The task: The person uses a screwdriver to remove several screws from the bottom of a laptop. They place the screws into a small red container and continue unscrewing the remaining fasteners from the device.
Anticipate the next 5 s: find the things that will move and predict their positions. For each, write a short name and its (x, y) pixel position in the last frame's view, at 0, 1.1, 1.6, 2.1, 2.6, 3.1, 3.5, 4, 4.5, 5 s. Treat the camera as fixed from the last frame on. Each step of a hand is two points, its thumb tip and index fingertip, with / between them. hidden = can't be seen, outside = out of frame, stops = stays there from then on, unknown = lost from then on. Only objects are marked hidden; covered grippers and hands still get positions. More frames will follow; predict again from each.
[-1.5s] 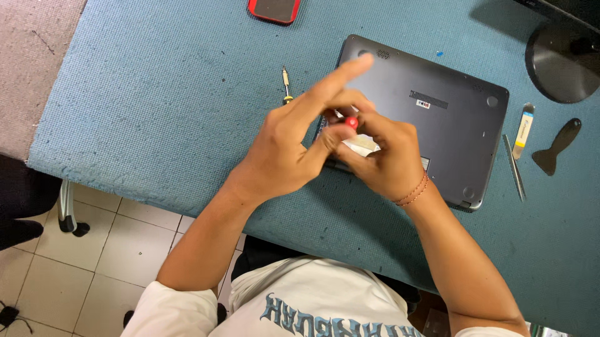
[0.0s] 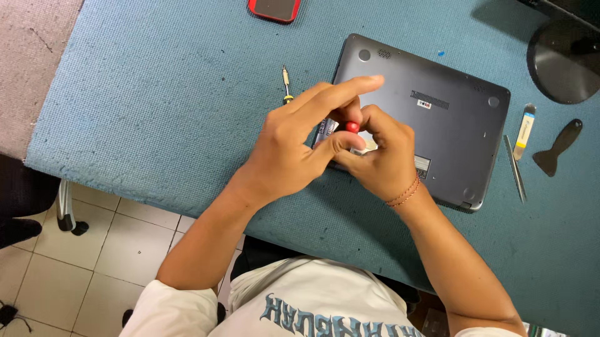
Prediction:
red and black screwdriver: (351, 128) (504, 128) (494, 132) (490, 136) (493, 136) (512, 142) (511, 141) (512, 144) (591, 198) (587, 207)
left hand: (362, 138)/(372, 79) (431, 135)/(440, 126) (433, 132)/(438, 129) (431, 128)/(436, 130) (434, 127)/(427, 131) (433, 125)/(431, 118) (435, 127)/(431, 119) (434, 134)/(428, 119) (452, 204)/(468, 188) (455, 216)/(480, 197)
right hand: (330, 140)/(355, 139) (499, 125)/(507, 118) (492, 131)/(497, 124) (488, 131)/(493, 127) (490, 133)/(498, 132) (514, 137)/(517, 136) (517, 137)/(520, 134) (512, 140)/(518, 135) (572, 199)/(595, 185) (563, 204)/(587, 192)

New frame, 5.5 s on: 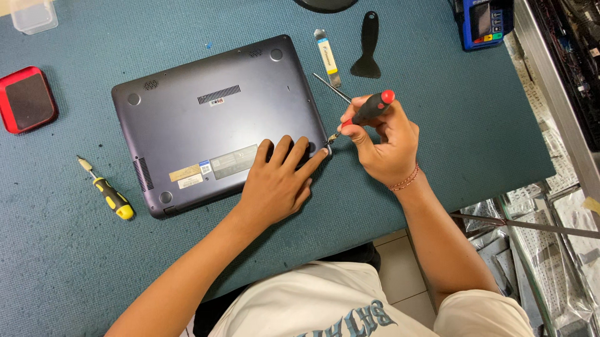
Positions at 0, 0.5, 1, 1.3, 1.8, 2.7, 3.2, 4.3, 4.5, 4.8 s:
red and black screwdriver: (363, 115) (364, 117) (364, 118) (350, 117) (348, 117) (351, 124) (351, 130) (347, 119) stops
left hand: (311, 179)/(326, 148) (309, 179)/(321, 150) (308, 179)/(316, 149) (318, 147)/(315, 121) (350, 124)/(368, 110) (363, 129)/(361, 70) (349, 120)/(363, 65) (348, 118)/(348, 52) (344, 113)/(363, 68) (347, 127)/(368, 79)
right hand: (344, 126)/(356, 104) (345, 127)/(357, 106) (346, 130)/(358, 109) (331, 130)/(342, 112) (333, 141)/(342, 124) (329, 141)/(351, 130) (334, 143)/(340, 129) (332, 134)/(348, 126) (335, 142)/(342, 130) (338, 139)/(356, 131)

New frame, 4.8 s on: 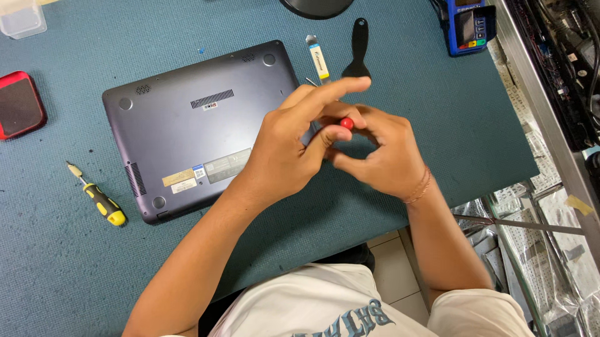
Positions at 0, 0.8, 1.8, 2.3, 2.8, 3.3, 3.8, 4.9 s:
red and black screwdriver: (343, 126) (342, 126) (354, 102) (266, 91) (261, 107) (264, 108) (264, 110) (344, 52)
left hand: (341, 131)/(361, 84) (333, 131)/(370, 89) (278, 146)/(286, 135) (199, 142)/(192, 137) (182, 133)/(187, 129) (193, 134)/(205, 133) (191, 133)/(202, 130) (159, 120)/(152, 103)
right hand: (331, 143)/(349, 135) (332, 146)/(336, 132) (342, 105)/(347, 93) (258, 89)/(262, 88) (258, 105)/(266, 99) (263, 106)/(270, 99) (259, 109)/(272, 101) (336, 53)/(344, 35)

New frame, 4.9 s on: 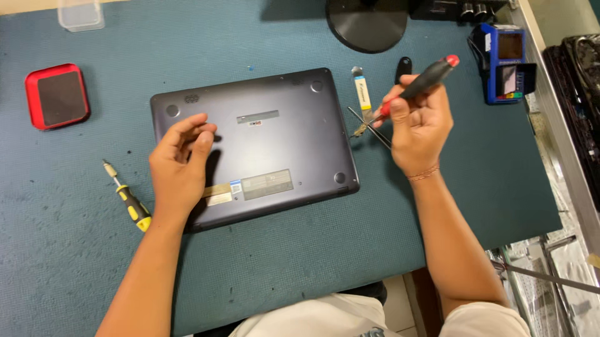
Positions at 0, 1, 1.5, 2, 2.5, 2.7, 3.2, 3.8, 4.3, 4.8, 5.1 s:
red and black screwdriver: (407, 95) (380, 98) (379, 98) (379, 92) (381, 97) (383, 96) (379, 97) (379, 101) (383, 105) (380, 101) (378, 99)
left hand: (209, 134)/(205, 117) (255, 136)/(255, 121) (411, 105)/(411, 78) (396, 98)/(405, 67) (397, 99)/(411, 75) (387, 96)/(413, 70) (390, 98)/(406, 54) (377, 92)/(412, 56) (402, 113)/(414, 51) (388, 91)/(409, 54) (385, 94)/(407, 57)
right hand: (400, 95)/(408, 78) (361, 109)/(373, 92) (362, 122)/(365, 108) (355, 119)/(370, 106) (359, 122)/(365, 111) (360, 122)/(362, 122) (363, 119)/(370, 115) (363, 117)/(366, 105) (360, 120)/(384, 114) (365, 117)/(368, 108) (362, 122)/(373, 115)

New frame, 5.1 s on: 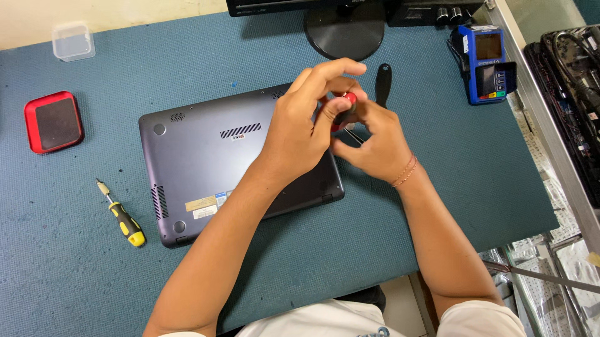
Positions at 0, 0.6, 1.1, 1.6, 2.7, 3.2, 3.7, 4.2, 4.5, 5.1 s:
red and black screwdriver: (345, 106) (347, 106) (349, 108) (361, 106) (229, 121) (227, 121) (230, 121) (240, 118) stops
left hand: (345, 101)/(359, 65) (365, 113)/(356, 53) (357, 109)/(363, 56) (302, 112)/(311, 75) (153, 152)/(145, 148) (151, 155)/(145, 153) (155, 158)/(153, 162) (173, 156)/(169, 154) stops
right hand: (337, 128)/(346, 120) (335, 125)/(357, 129) (335, 130)/(347, 118) (340, 118)/(347, 107) (225, 126)/(230, 114) (225, 125)/(227, 113) (226, 123)/(228, 111) (241, 114)/(244, 104) (236, 118)/(239, 106) (236, 118)/(239, 108)

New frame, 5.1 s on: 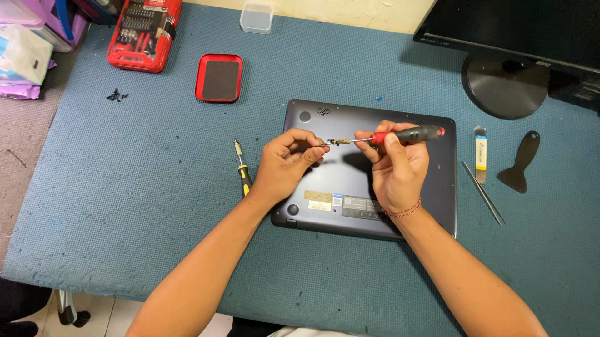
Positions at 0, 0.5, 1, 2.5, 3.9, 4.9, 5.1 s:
red and black screwdriver: (390, 137) (390, 140) (391, 135) (293, 130) (275, 130) (270, 137) (278, 138)
left hand: (324, 148)/(319, 144) (323, 145)/(318, 142) (323, 148)/(315, 132) (278, 168)/(279, 152) (267, 142)/(249, 89) (256, 131)/(255, 89) (275, 139)/(253, 86)
right hand: (392, 135)/(397, 127) (390, 139)/(397, 131) (395, 133)/(400, 126) (283, 142)/(288, 123) (277, 150)/(282, 135) (273, 154)/(270, 139) (273, 150)/(285, 136)

